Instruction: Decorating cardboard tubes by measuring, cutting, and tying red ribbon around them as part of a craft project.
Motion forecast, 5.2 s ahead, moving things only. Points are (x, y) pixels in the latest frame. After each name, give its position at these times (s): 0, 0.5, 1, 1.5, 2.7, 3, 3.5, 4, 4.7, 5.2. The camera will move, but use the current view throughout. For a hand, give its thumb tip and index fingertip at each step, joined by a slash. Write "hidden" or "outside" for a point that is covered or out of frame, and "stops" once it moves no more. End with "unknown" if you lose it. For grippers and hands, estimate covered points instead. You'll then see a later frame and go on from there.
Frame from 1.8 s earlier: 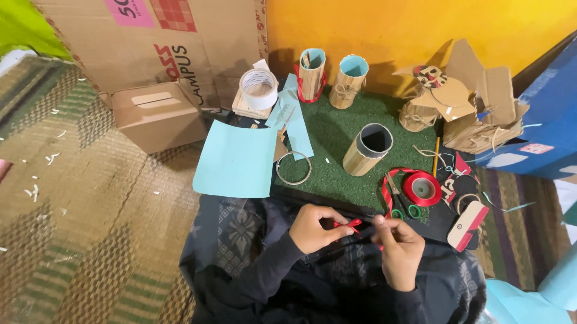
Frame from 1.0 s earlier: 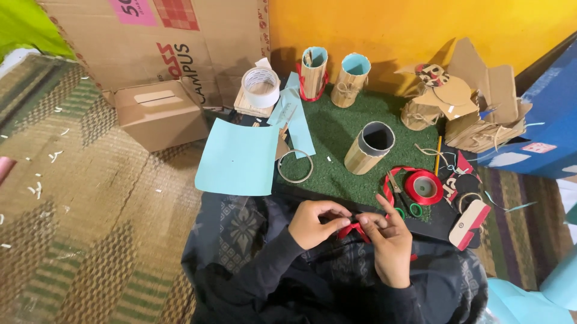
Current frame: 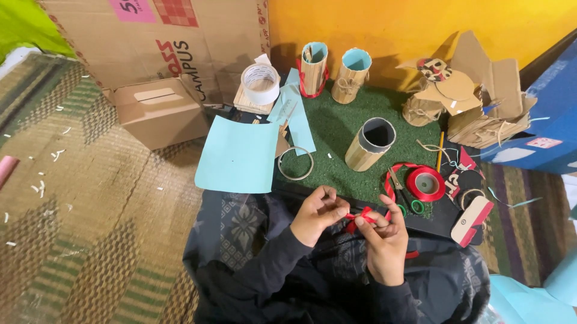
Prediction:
small red ribbon bow: (362, 218) (353, 219) (350, 216) (354, 218) (368, 164) (369, 153) (376, 142) (360, 130) (354, 143) (350, 149)
stick-covered tube with gray rim: (370, 145) (370, 145) (370, 145) (370, 145) (370, 145) (374, 139) (372, 133) (360, 140) (355, 155) (352, 160)
left hand: (342, 214)/(334, 201) (345, 217)/(346, 214) (346, 217)/(345, 216) (346, 223)/(346, 218) (358, 159)/(343, 130) (378, 163)/(363, 117) (375, 147)/(359, 112) (357, 130)/(341, 114) (349, 143)/(344, 141) (346, 155)/(345, 149)
right hand: (361, 224)/(381, 197) (357, 227)/(367, 203) (358, 224)/(358, 218) (365, 223)/(359, 214) (384, 164)/(383, 165) (385, 152)/(385, 154) (389, 154)/(398, 145) (378, 164)/(394, 146) (359, 178)/(378, 160) (364, 173)/(375, 159)

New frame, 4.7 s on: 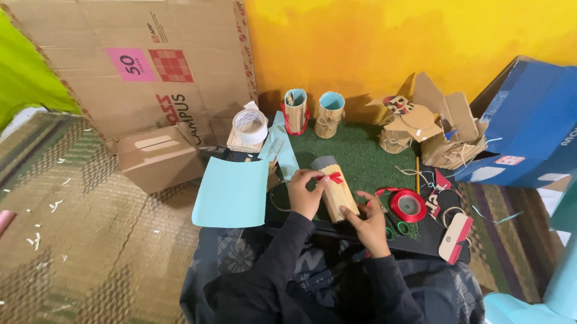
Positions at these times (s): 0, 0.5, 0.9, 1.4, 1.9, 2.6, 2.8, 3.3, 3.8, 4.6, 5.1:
small red ribbon bow: (334, 177) (331, 184) (338, 200) (333, 197) (332, 197) (324, 210) (319, 210) (317, 215) (329, 224) (335, 237) (334, 238)
green and black scissors: (398, 223) (398, 223) (398, 223) (398, 223) (398, 223) (398, 223) (376, 217) (387, 222) (352, 264) (358, 262) (358, 266)
left hand: (329, 178)/(324, 177) (328, 189)/(327, 184) (338, 204)/(336, 201) (327, 199)/(328, 197) (328, 199)/(328, 200) (332, 223)/(330, 214) (329, 220)/(328, 213) (330, 224)/(325, 218) (344, 236)/(335, 227) (350, 248)/(341, 236) (350, 248)/(340, 239)
right hand: (342, 210)/(358, 191) (346, 205)/(354, 191) (343, 206)/(344, 206) (344, 211)/(345, 204) (350, 215)/(343, 209) (364, 225)/(368, 208) (384, 234)/(392, 225) (400, 240)/(397, 226) (350, 301)/(352, 269) (353, 309)/(358, 271) (352, 302)/(357, 274)

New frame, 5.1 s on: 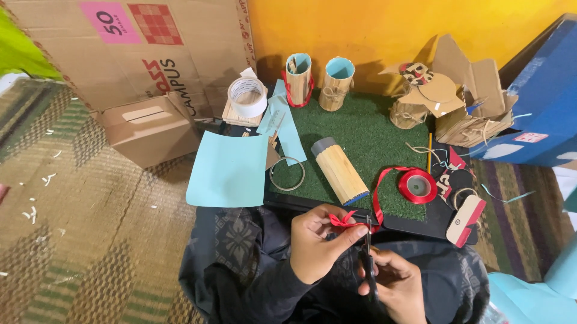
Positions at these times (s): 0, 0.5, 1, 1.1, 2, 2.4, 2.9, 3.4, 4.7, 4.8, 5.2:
small red ribbon bow: (343, 221) (349, 232) (347, 232) (347, 232) (347, 220) (348, 221) (345, 221) (341, 218) (338, 219) (337, 219) (343, 223)
left hand: (360, 233)/(350, 223) (363, 244)/(353, 233) (362, 245)/(352, 234) (362, 245)/(351, 234) (362, 244)/(360, 233) (360, 243)/(360, 237) (355, 243)/(356, 237) (353, 242)/(352, 237) (356, 237)/(355, 231) (355, 238)/(355, 230) (358, 244)/(357, 234)
right hand: (357, 283)/(364, 255) (366, 302)/(366, 263) (367, 301)/(367, 268) (363, 300)/(368, 268) (369, 298)/(365, 267) (366, 300)/(363, 264) (363, 303)/(362, 268) (376, 293)/(368, 272) (361, 299)/(361, 279) (364, 301)/(359, 276) (366, 304)/(365, 279)

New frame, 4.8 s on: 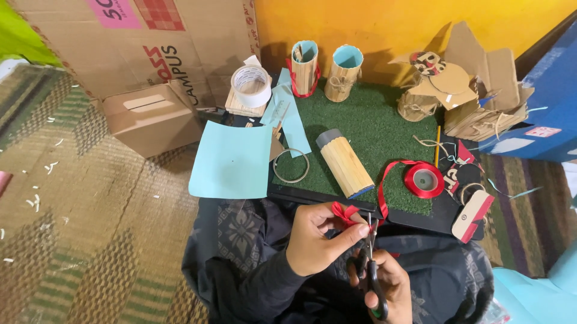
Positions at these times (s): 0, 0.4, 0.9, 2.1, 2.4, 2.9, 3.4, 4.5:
small red ribbon bow: (344, 214) (350, 218) (346, 216) (312, 180) (305, 170) (296, 178) stops
green and black scissors: (371, 257) (373, 258) (378, 255) (382, 231) (378, 229) (373, 238) (373, 239) (493, 220)
beige and red cardboard tag: (472, 216) (472, 216) (472, 216) (472, 216) (472, 216) (472, 216) (472, 216) (460, 225)
left hand: (362, 234)/(362, 226) (365, 240)/(365, 230) (363, 239)/(361, 228) (321, 185)/(307, 172) (324, 178)/(318, 170) (326, 204)/(327, 198) (314, 172)/(315, 166) (376, 208)/(380, 200)
right hand: (369, 297)/(364, 271) (371, 300)/(370, 275) (383, 296)/(362, 254) (374, 254)/(401, 239) (370, 250)/(396, 232) (362, 262)/(377, 239) (363, 261)/(373, 244) (464, 224)/(497, 224)

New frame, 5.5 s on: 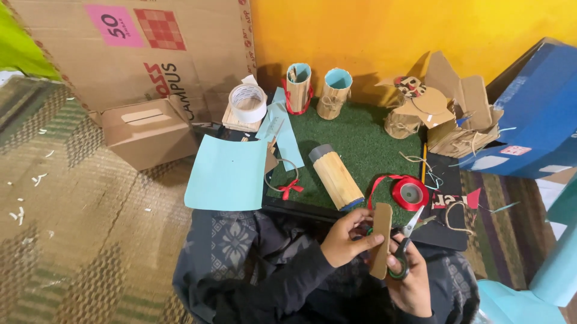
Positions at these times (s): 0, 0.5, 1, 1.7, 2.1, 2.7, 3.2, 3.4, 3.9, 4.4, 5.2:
green and black scissors: (403, 243) (357, 219) (364, 236) (353, 246) (355, 252) (354, 242) (351, 235) (348, 232) (355, 244) (362, 246) (360, 246)
beige and red cardboard tag: (380, 240) (360, 231) (357, 238) (378, 250) (375, 241) (372, 246) (366, 242) (368, 228) (369, 233) (378, 247) (403, 239)
left hand: (378, 241)/(378, 216) (356, 231)/(356, 226) (353, 237)/(355, 241) (349, 245)/(344, 249) (352, 256)/(350, 257) (351, 246)/(347, 248) (346, 242)/(345, 241) (345, 238)/(343, 240) (353, 246)/(346, 248) (356, 251)/(354, 252) (356, 249)/(351, 253)
right hand: (390, 260)/(392, 235) (352, 258)/(381, 223) (367, 249)/(369, 233) (382, 263)/(389, 250) (381, 247)/(390, 239) (373, 253)/(386, 241) (365, 238)/(372, 241) (369, 223)/(375, 230) (363, 233)/(374, 240) (376, 247)/(382, 259) (404, 239)/(409, 248)

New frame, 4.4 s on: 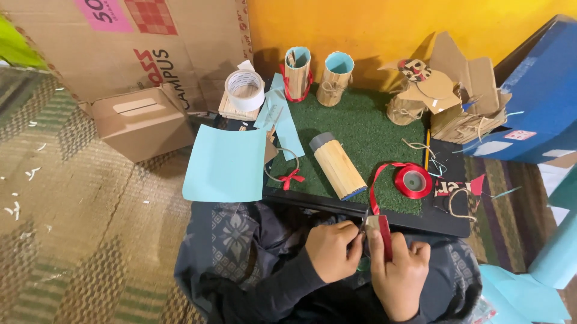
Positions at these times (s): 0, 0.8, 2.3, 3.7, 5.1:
green and black scissors: (362, 234) (361, 234) (346, 253) (357, 260) hidden
beige and red cardboard tag: (380, 236) (404, 227) hidden hidden (375, 255)
left hand: (357, 240)/(354, 241) (357, 238)/(351, 242) (341, 250)/(330, 250) (354, 256)/(337, 259) (349, 258)/(346, 257)
right hand: (377, 235)/(383, 247) (405, 227)/(410, 235) (356, 257)/(356, 255) (372, 255)/(370, 255) (374, 232)/(370, 227)

